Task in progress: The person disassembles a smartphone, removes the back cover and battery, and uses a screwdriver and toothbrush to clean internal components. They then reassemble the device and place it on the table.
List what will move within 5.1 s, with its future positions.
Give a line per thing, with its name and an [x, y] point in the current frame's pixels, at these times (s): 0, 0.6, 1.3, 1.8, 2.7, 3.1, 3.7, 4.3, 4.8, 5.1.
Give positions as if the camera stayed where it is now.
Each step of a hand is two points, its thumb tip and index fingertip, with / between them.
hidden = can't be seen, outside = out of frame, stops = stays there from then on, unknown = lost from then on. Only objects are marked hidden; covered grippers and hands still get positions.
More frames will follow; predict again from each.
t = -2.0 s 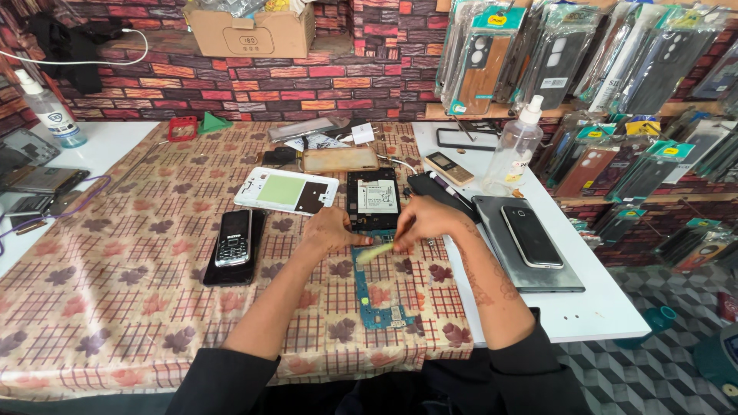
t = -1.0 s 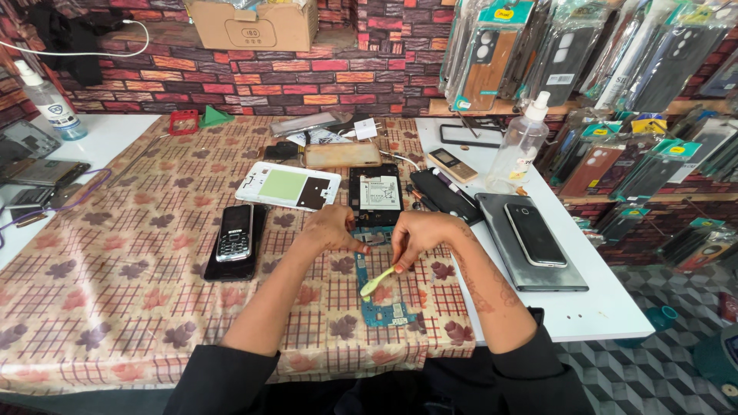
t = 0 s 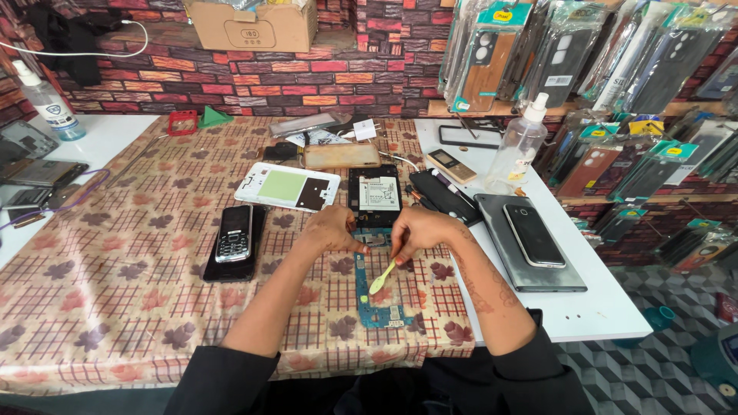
yellow toothbrush: [391, 266] [373, 282] [372, 277] [365, 276] [380, 275] [382, 298] [382, 294] [384, 282] [399, 278] [409, 283]
left hand: [367, 257]/[348, 229] [367, 254]/[349, 236] [365, 250]/[359, 231] [357, 247]/[373, 227] [368, 254]/[365, 229] [366, 256]/[361, 230] [365, 250]/[374, 226] [369, 261]/[377, 235] stops
right hand: [399, 265]/[394, 256] [382, 281]/[376, 273] [379, 276]/[380, 266] [376, 279]/[384, 264] [387, 274]/[386, 266] [392, 295]/[389, 286] [388, 291]/[378, 283] [390, 280]/[383, 271] [405, 276]/[399, 269] [417, 281]/[409, 273]

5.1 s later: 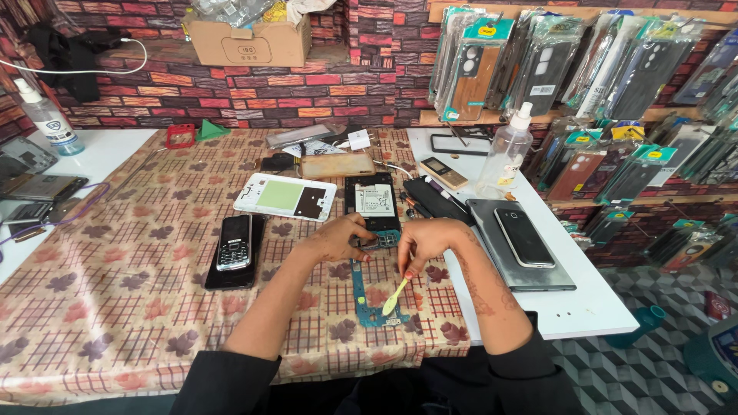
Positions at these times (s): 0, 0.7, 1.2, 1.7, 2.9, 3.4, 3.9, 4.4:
yellow toothbrush: [404, 284] [398, 293] [416, 289] [407, 272] hidden hidden hidden [394, 207]
blue circuit board: [357, 278] [356, 278] [358, 277] [358, 278] [348, 268] [325, 265] [320, 266] [306, 264]
black smartphone chassis with battery: [371, 202] [371, 202] [371, 202] [371, 202] [371, 202] [371, 202] [369, 202] [377, 244]
left hand: [366, 266]/[374, 241] [367, 258]/[375, 236] [364, 255]/[376, 235] [366, 255]/[377, 236] [363, 233]/[352, 194] [349, 220]/[347, 205] [350, 225]/[347, 212] [355, 229]/[357, 225]
right hand: [412, 281]/[403, 274] [405, 285]/[397, 280] [423, 284]/[414, 279] [414, 267]/[409, 260] [404, 215]/[409, 201] [440, 209]/[443, 194] [385, 214]/[383, 215] [398, 212]/[396, 215]

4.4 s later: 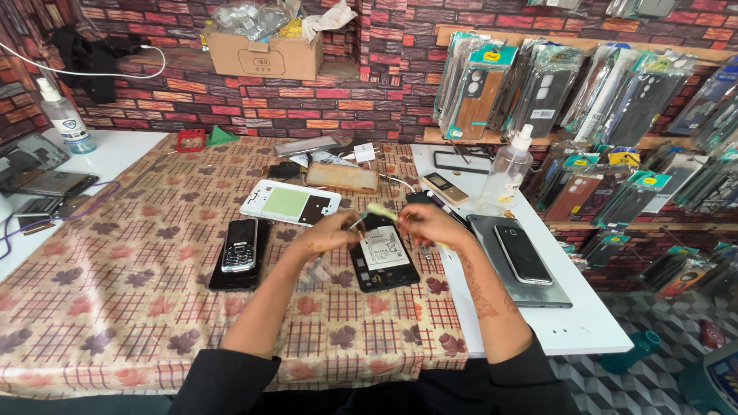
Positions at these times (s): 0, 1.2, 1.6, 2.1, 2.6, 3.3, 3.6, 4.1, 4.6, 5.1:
yellow toothbrush: [399, 219] [428, 219] [426, 222] [387, 225] [418, 222] [385, 232] [381, 235] [410, 231] [393, 231] [393, 230]
left hand: [361, 239]/[362, 234] [356, 261]/[349, 240] [358, 263]/[352, 231] [357, 265]/[350, 238] [357, 265]/[348, 237] [356, 264]/[347, 244] [355, 264]/[347, 241] [360, 262]/[352, 235] [359, 264]/[352, 244] [358, 266]/[347, 232]
right hand: [403, 223]/[401, 227] [431, 219]/[428, 213] [429, 221]/[426, 215] [394, 227]/[386, 219] [420, 223]/[418, 217] [392, 232]/[386, 227] [386, 235]/[382, 230] [417, 233]/[412, 225] [399, 230]/[393, 225] [401, 229]/[395, 223]

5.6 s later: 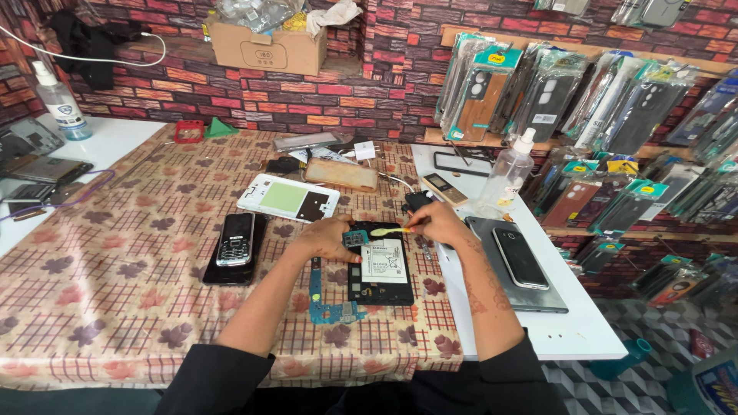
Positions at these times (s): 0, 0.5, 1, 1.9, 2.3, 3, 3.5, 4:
yellow toothbrush: [405, 229] [422, 231] [383, 228] [388, 269] [380, 285] [410, 280] [403, 274] [377, 279]
blue circuit board: [316, 277] [315, 276] [318, 253] [319, 250] [317, 251] [316, 268] stops
left hand: [358, 265]/[347, 223] [357, 254]/[348, 234] [332, 217]/[329, 211] [330, 210]/[329, 211] [334, 217]/[334, 220] [356, 262]/[356, 239] stops
right hand: [413, 229]/[408, 222] [430, 228]/[425, 222] [393, 233]/[386, 226] [398, 264]/[390, 258] [396, 284]/[387, 277] [424, 278]/[416, 271] [417, 273]/[408, 266] [392, 281]/[386, 273]

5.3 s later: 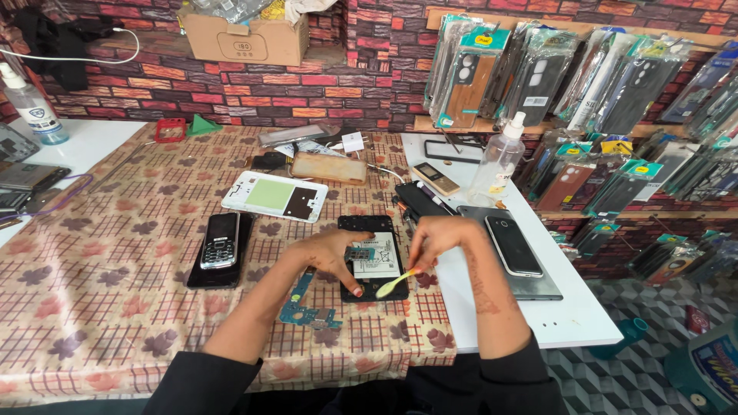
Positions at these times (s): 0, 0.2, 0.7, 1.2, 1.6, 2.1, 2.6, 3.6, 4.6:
yellow toothbrush: [406, 276] [405, 279] [377, 279] [418, 267] [420, 237] [437, 196] [472, 228] [456, 218] [456, 218]
blue circuit board: [302, 284] [301, 284] [298, 284] [299, 280] [299, 280] [301, 270] [315, 266] [337, 262] [345, 257]
left hand: [352, 297]/[368, 235] [351, 296]/[368, 235] [353, 285]/[366, 233] [354, 285]/[367, 233] [355, 285]/[368, 234] [358, 264]/[360, 221] [342, 235]/[332, 205] [344, 243]/[337, 211] [347, 226]/[343, 205]
right hand: [420, 273]/[411, 267] [418, 275]/[408, 270] [394, 275]/[386, 268] [436, 262]/[426, 256] [434, 236]/[428, 227] [441, 198]/[444, 194] [418, 205]/[419, 201] [372, 236]/[372, 213] [380, 233]/[379, 213]

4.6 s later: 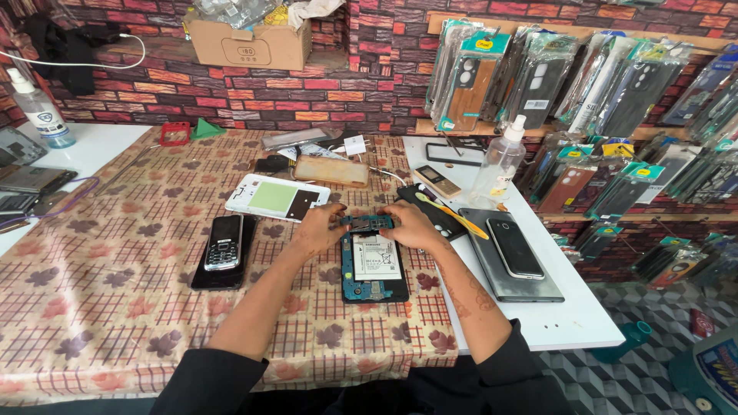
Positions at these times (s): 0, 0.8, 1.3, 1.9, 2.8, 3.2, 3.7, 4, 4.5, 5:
blue circuit board: [347, 258] [348, 257] [350, 259] [349, 259] [351, 261] [350, 275] [349, 264] stops
small screwdriver: hidden hidden hidden hidden hidden [416, 236] [416, 200] [413, 195] [410, 190] [406, 213]
left hand: [349, 228]/[344, 207] [343, 289]/[357, 221] [351, 297]/[349, 223] [348, 296]/[351, 223] [356, 300]/[365, 216] [368, 285]/[364, 215] [364, 290]/[364, 216] [363, 292]/[364, 216] [368, 284]/[362, 212] [313, 226]/[308, 220]
right hand: [382, 235]/[381, 215] [378, 231]/[378, 217] [371, 284]/[373, 274] [369, 283]/[370, 274] [368, 286]/[371, 273] [404, 229]/[422, 225] [412, 195]/[420, 195] [403, 205]/[417, 204] [402, 203]/[413, 202] [395, 230]/[412, 225]

